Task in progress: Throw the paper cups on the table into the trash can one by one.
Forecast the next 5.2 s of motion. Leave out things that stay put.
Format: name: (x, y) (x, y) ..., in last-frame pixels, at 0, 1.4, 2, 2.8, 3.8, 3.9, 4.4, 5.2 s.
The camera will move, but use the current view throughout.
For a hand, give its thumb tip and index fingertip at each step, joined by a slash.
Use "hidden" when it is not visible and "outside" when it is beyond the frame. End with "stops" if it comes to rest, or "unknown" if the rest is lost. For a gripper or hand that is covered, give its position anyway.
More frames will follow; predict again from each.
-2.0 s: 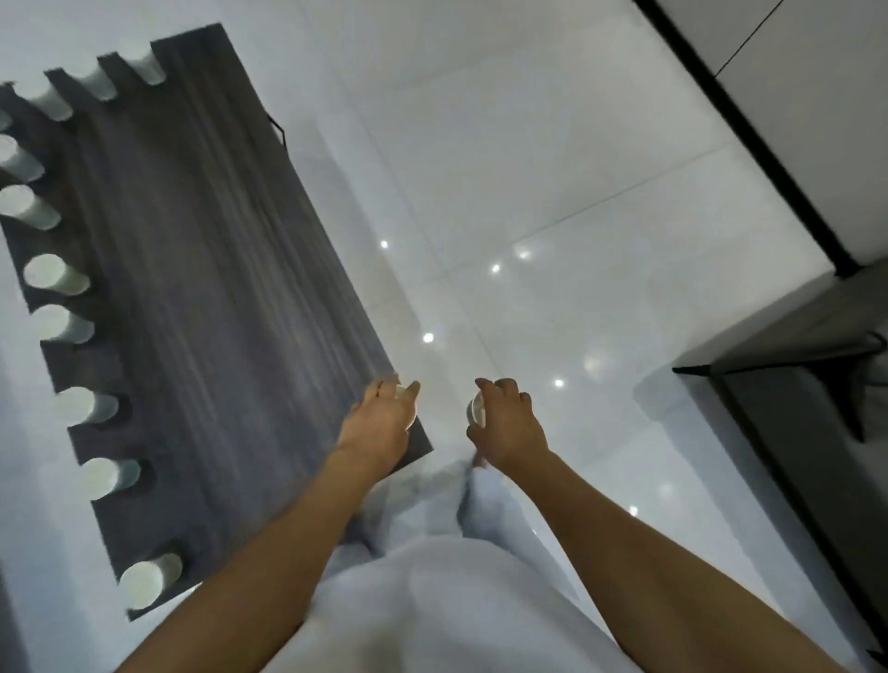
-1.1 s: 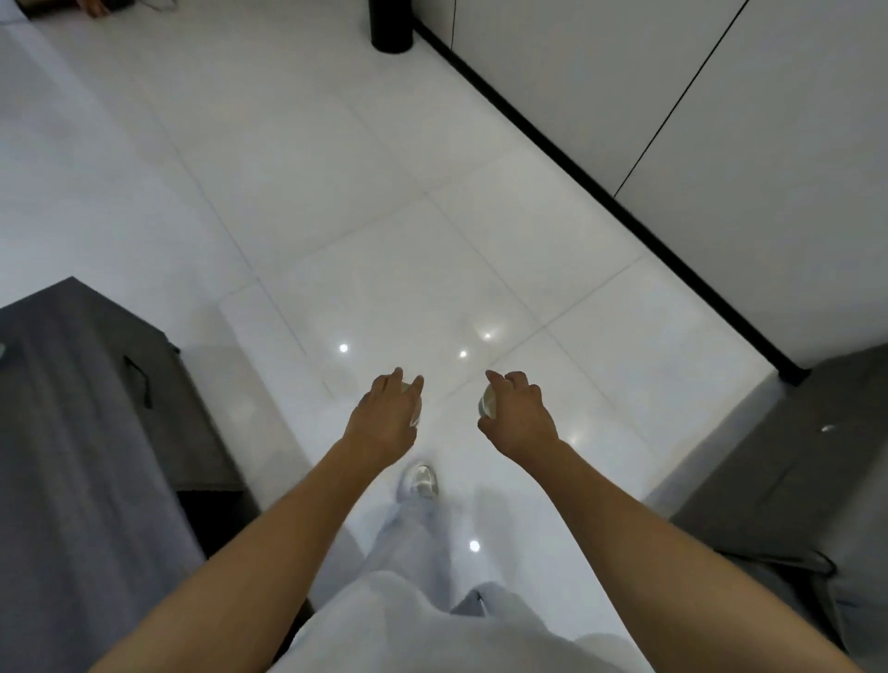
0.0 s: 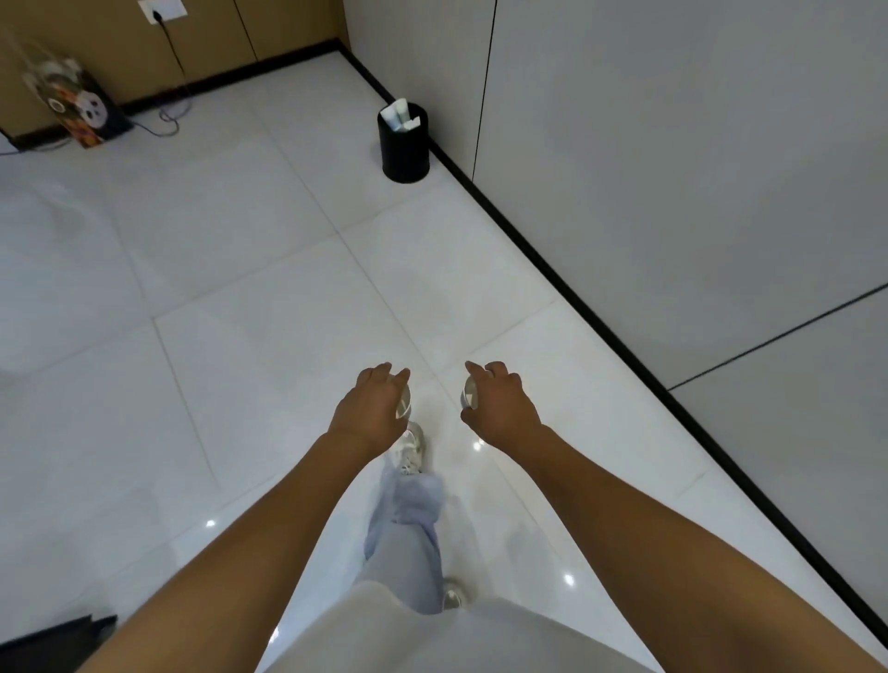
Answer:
white paper cup: (401, 401) (386, 27) outside (378, 78) (390, 111) (387, 106) (371, 47) hidden
white paper cup: (470, 395) (432, 32) outside (393, 73) (400, 110) (399, 105) (378, 39) hidden
left hand: (405, 412)/(404, 362) (392, 28)/(384, 12) outside (384, 79)/(371, 75) (400, 111)/(383, 105) (397, 106)/(380, 102) (366, 45)/(354, 49) (333, 58)/(319, 74)
right hand: (468, 408)/(470, 361) (428, 33)/(429, 19) outside (392, 73)/(389, 70) (402, 117)/(392, 105) (402, 112)/(393, 101) (381, 46)/(373, 44) (324, 52)/(304, 60)

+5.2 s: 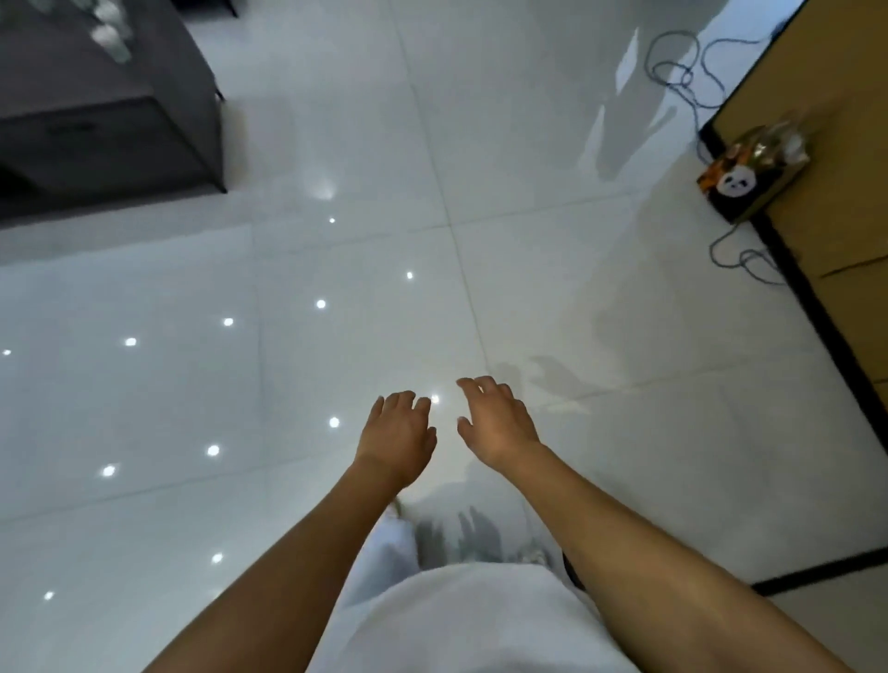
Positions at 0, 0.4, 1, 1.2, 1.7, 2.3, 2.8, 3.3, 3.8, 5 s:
white paper cup: (111, 43) (111, 43) (111, 43) (111, 43) (111, 43) (111, 43) (111, 43) (111, 43) (111, 43) outside
white paper cup: (111, 15) (111, 15) (111, 15) (111, 15) (111, 15) (111, 15) (111, 15) (111, 15) (111, 15) outside
left hand: (433, 422)/(426, 394) (189, 396)/(187, 379) outside outside outside outside outside outside outside outside
right hand: (461, 412)/(461, 376) (236, 362)/(229, 332) (33, 186)/(25, 169) (6, 138)/(2, 123) outside outside outside outside outside outside

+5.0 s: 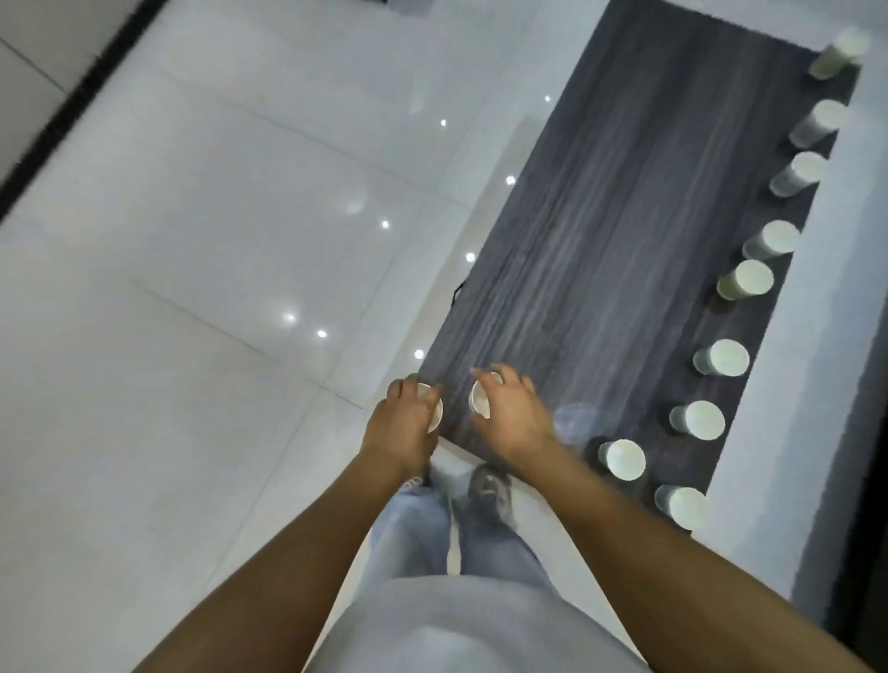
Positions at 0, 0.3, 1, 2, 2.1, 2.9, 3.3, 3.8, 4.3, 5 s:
white paper cup: (427, 407) (272, 440) outside outside outside outside outside outside outside outside
white paper cup: (484, 397) (329, 403) outside outside outside outside outside outside outside outside
left hand: (436, 424)/(440, 379) (281, 454)/(265, 403) outside outside outside outside outside outside outside outside
right hand: (474, 409)/(474, 364) (324, 419)/(311, 372) outside outside outside outside outside outside outside outside

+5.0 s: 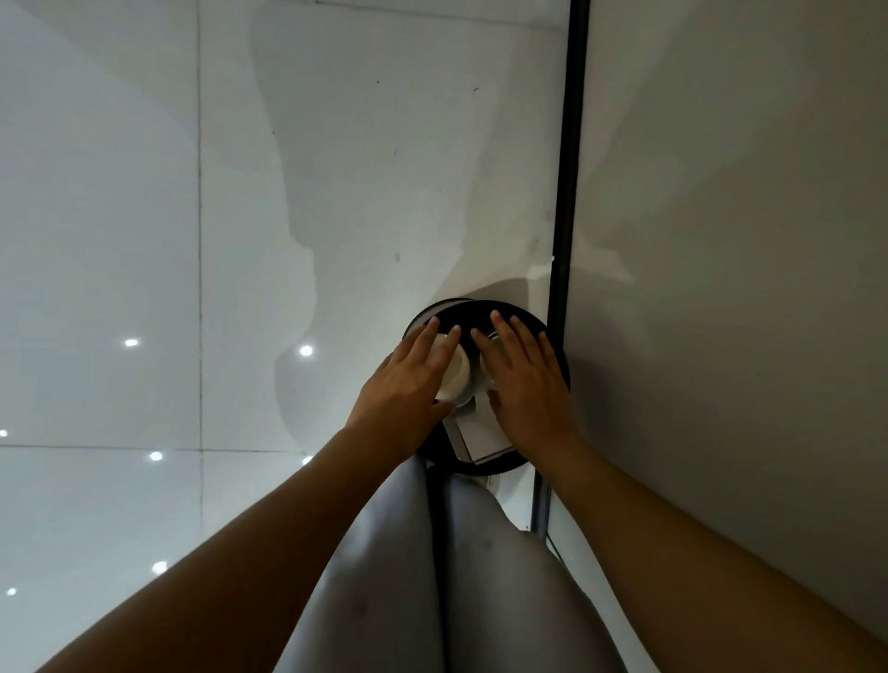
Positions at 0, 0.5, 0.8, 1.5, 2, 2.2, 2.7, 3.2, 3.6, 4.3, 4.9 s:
left hand: (458, 401)/(457, 322) (359, 631)/(329, 470) unknown
right hand: (491, 381)/(480, 325) (482, 572)/(473, 439) unknown

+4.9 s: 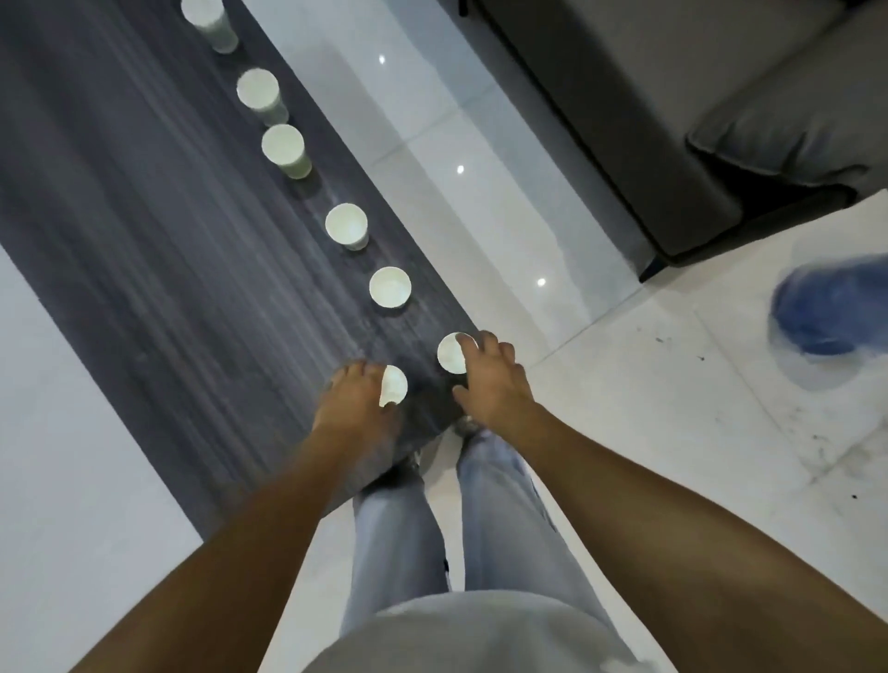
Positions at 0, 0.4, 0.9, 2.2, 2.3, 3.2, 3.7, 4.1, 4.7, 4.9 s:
white paper cup: (388, 384) (390, 384) (349, 456) outside outside outside outside outside outside outside
white paper cup: (455, 352) (450, 362) (403, 410) outside outside outside outside outside outside outside
left hand: (391, 403)/(381, 364) (399, 409)/(401, 366) (364, 469)/(348, 422) outside outside outside outside outside outside outside
right hand: (458, 386)/(462, 337) (448, 380)/(432, 342) (408, 426)/(388, 395) outside outside outside outside outside outside outside

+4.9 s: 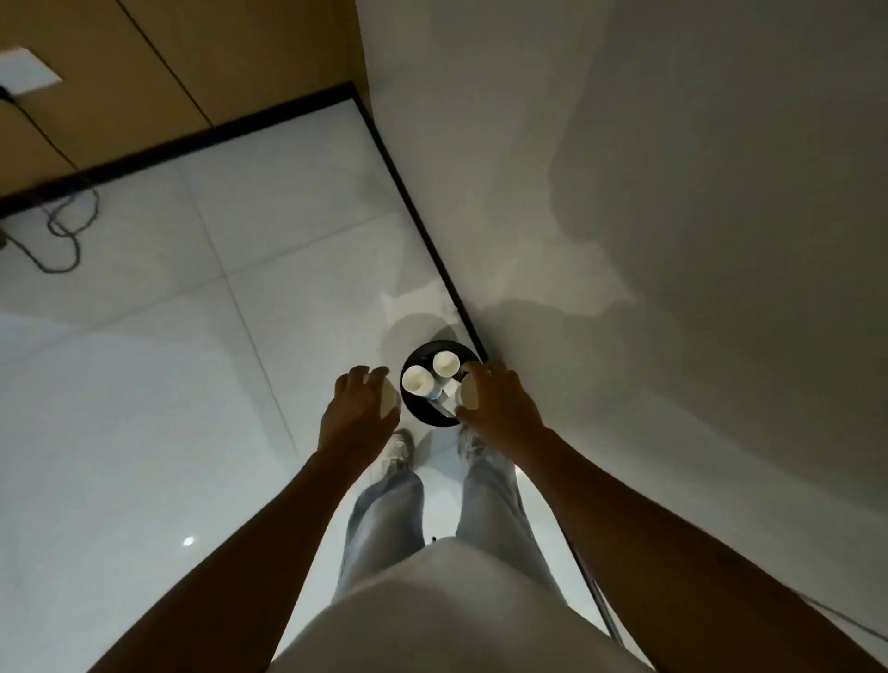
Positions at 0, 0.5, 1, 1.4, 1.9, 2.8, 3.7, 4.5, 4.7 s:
white paper cup: (387, 400) (399, 371) (413, 380) (424, 384) (415, 379) (383, 482) hidden hidden hidden
white paper cup: (466, 394) (452, 372) (440, 369) (445, 368) (442, 364) (413, 470) hidden hidden hidden
left hand: (397, 408)/(382, 367) (407, 377)/(386, 357) (424, 386)/(405, 367) (439, 392)/(421, 369) (431, 393)/(411, 368) (314, 621)/(286, 603) outside outside outside
right hand: (456, 405)/(465, 362) (452, 386)/(448, 358) (440, 383)/(431, 359) (450, 381)/(436, 360) (451, 384)/(440, 355) (328, 596)/(290, 573) outside outside outside

